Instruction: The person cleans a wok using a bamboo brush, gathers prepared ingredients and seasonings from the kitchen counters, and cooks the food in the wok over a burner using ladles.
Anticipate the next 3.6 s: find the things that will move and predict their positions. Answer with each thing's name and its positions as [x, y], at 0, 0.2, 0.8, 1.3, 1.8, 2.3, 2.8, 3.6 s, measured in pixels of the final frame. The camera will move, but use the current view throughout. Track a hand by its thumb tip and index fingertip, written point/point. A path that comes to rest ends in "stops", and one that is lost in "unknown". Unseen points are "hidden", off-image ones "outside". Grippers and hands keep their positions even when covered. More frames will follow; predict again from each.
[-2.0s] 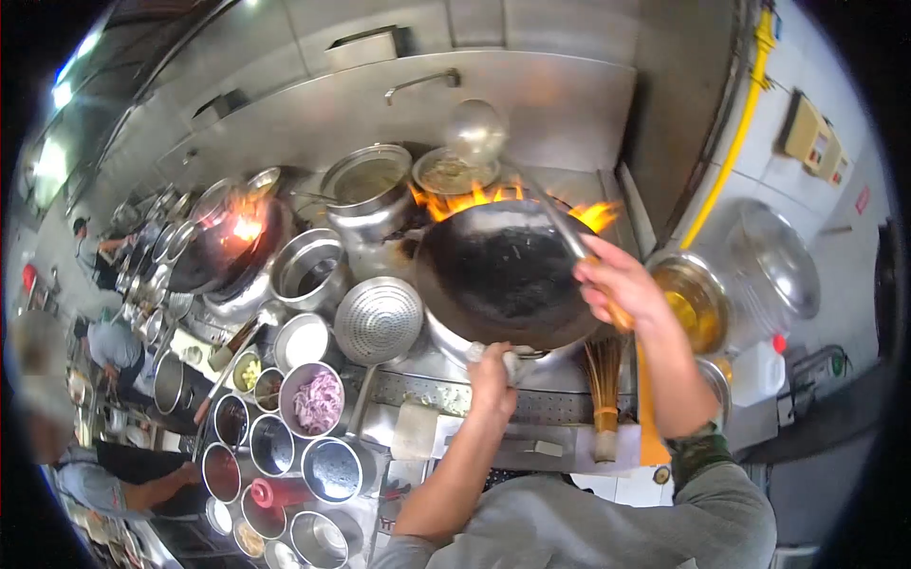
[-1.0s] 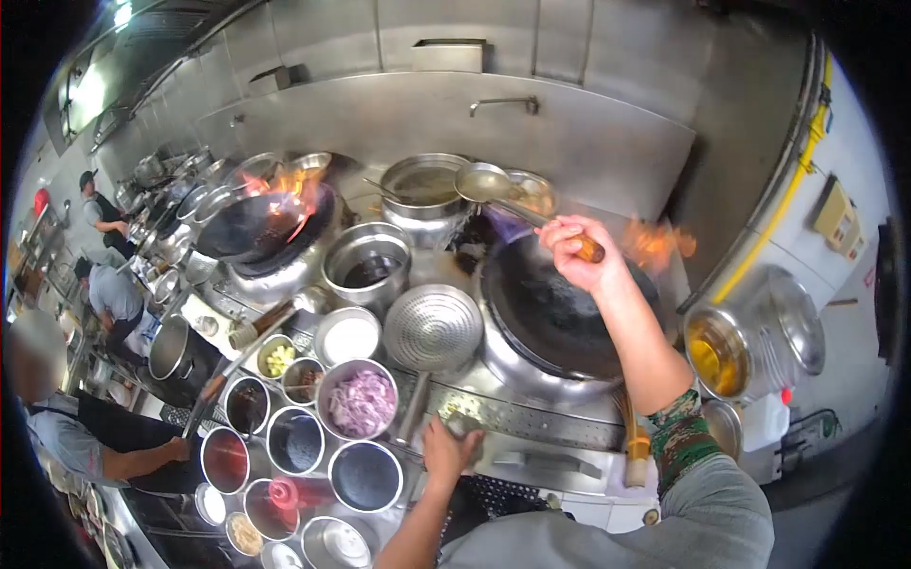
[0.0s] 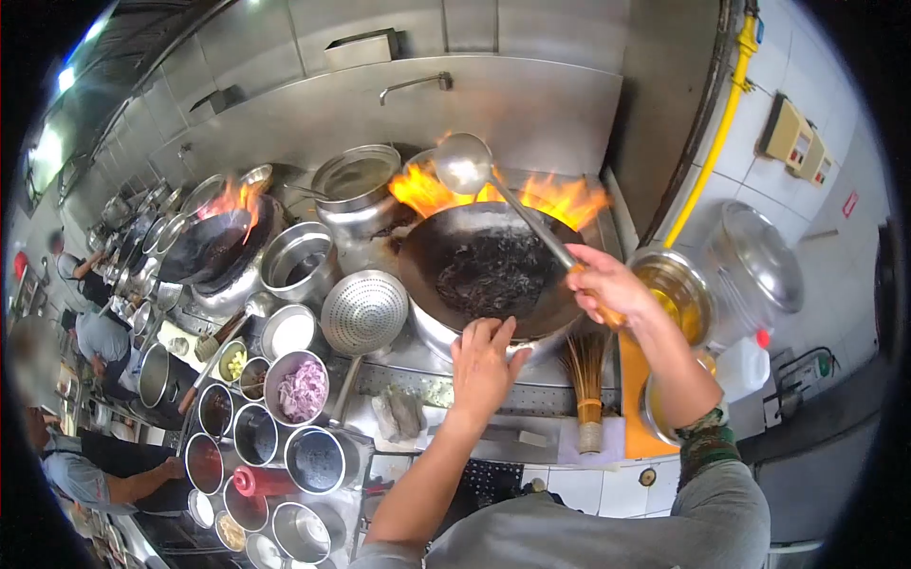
steel ladle with wooden handle: [524, 216] [434, 193] [362, 196] [412, 187] [576, 266] hidden hidden hidden
left hand: [523, 351]/[511, 332] [482, 401]/[470, 379] [331, 467]/[327, 466] [363, 453]/[362, 455] [487, 457]/[483, 458] [482, 486]/[473, 484] outside unknown
right hand: [571, 286]/[562, 253] [460, 237]/[454, 216] [363, 211]/[365, 210] [442, 185]/[443, 192] [628, 321]/[614, 296] [700, 362]/[694, 345] [539, 392]/[526, 368] outside

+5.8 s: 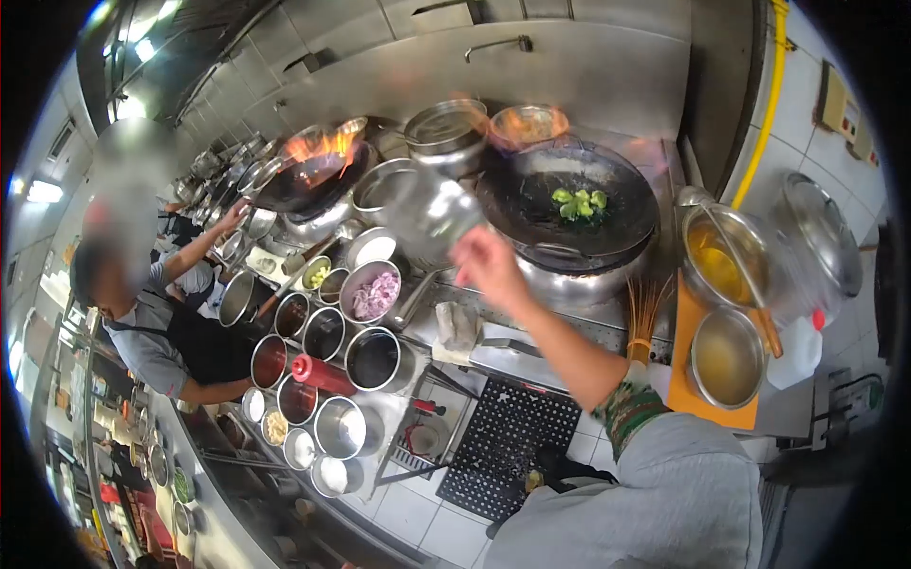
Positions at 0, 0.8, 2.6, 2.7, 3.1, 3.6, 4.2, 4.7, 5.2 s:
orange baking soda box: hidden hidden hidden [92, 517] [80, 474] outside outside outside [458, 499]
small metal spoon: hidden hidden hidden hidden hidden outside outside outside [485, 357]

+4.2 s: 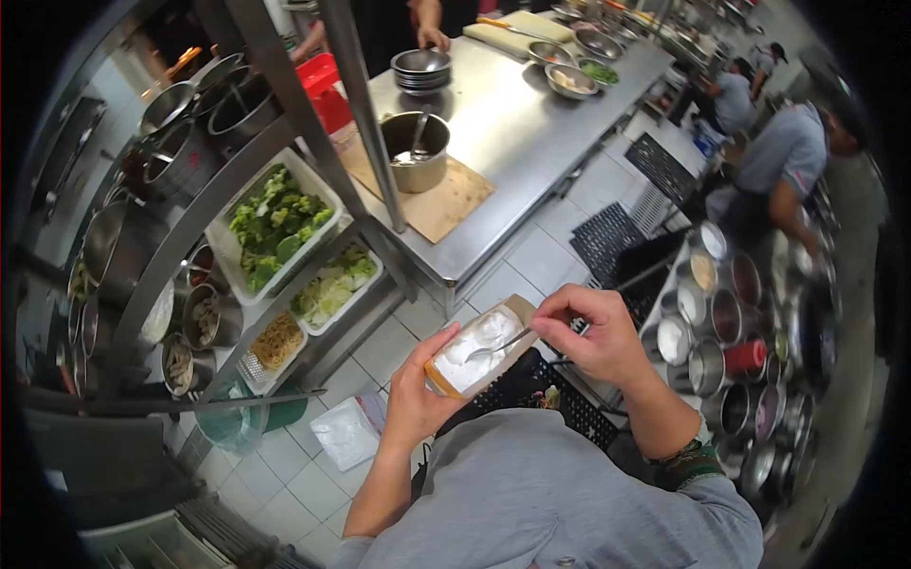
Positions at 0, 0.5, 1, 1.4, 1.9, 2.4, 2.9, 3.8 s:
orange baking soda box: [481, 350] [591, 410] [681, 514] [671, 540] [662, 533] [609, 448] [620, 280] outside
small metal spoon: [498, 346] [633, 422] [744, 545] outside [702, 551] [631, 451] stops
left hand: [485, 387]/[453, 333] [576, 438]/[582, 392] [663, 539]/[679, 507] [650, 558]/[673, 532] [644, 558]/[659, 520] [592, 491]/[594, 443] [553, 397]/[545, 309] [363, 181]/[313, 162]
right hand: [542, 324]/[544, 318] [665, 419]/[663, 421] [742, 564]/[740, 563] outside [722, 552]/[720, 554] [633, 492]/[658, 422] [633, 339]/[630, 274] outside

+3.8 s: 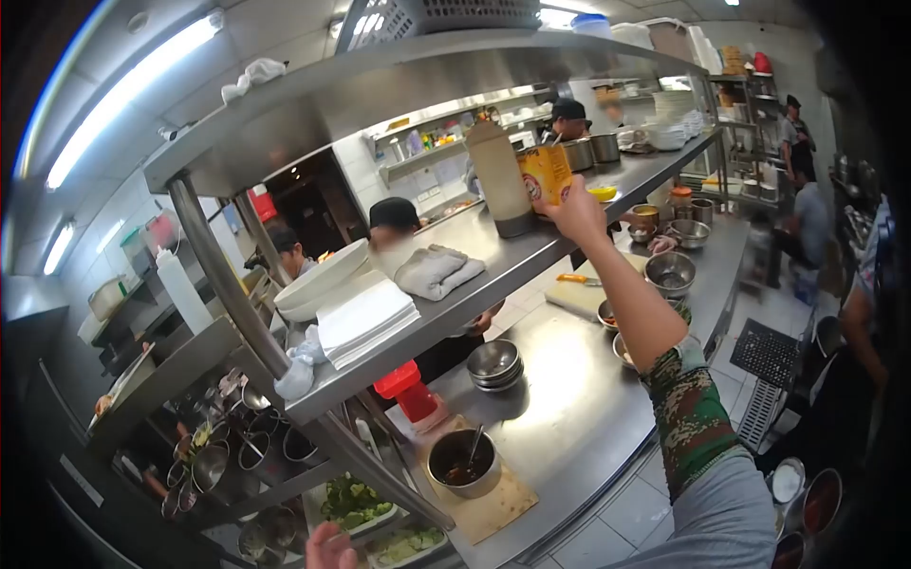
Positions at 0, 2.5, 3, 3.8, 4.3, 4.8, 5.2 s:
white paper towel: hidden [339, 522] [362, 555] outside outside outside outside
left hand: [347, 549]/[325, 525] [368, 554]/[379, 536] [353, 568]/[353, 548] outside unknown
right hand: [540, 204]/[574, 190] [320, 504]/[309, 487] [367, 561]/[364, 548] outside outside outside outside

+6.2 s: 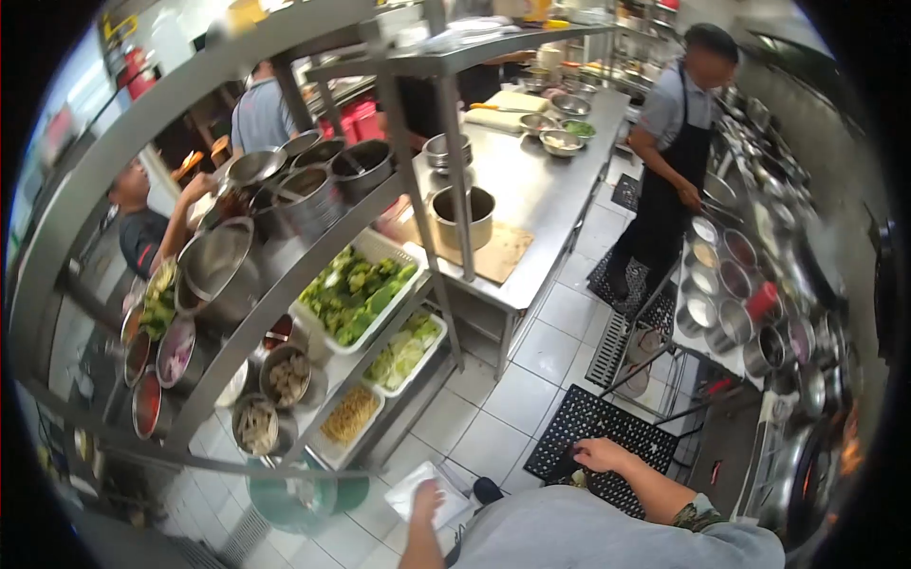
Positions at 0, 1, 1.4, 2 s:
left hand: [432, 483]/[432, 480] [461, 7]/outside outside outside
right hand: [577, 459]/[577, 448] [667, 435]/[663, 437] [626, 492]/[625, 494] [658, 443]/[655, 444]

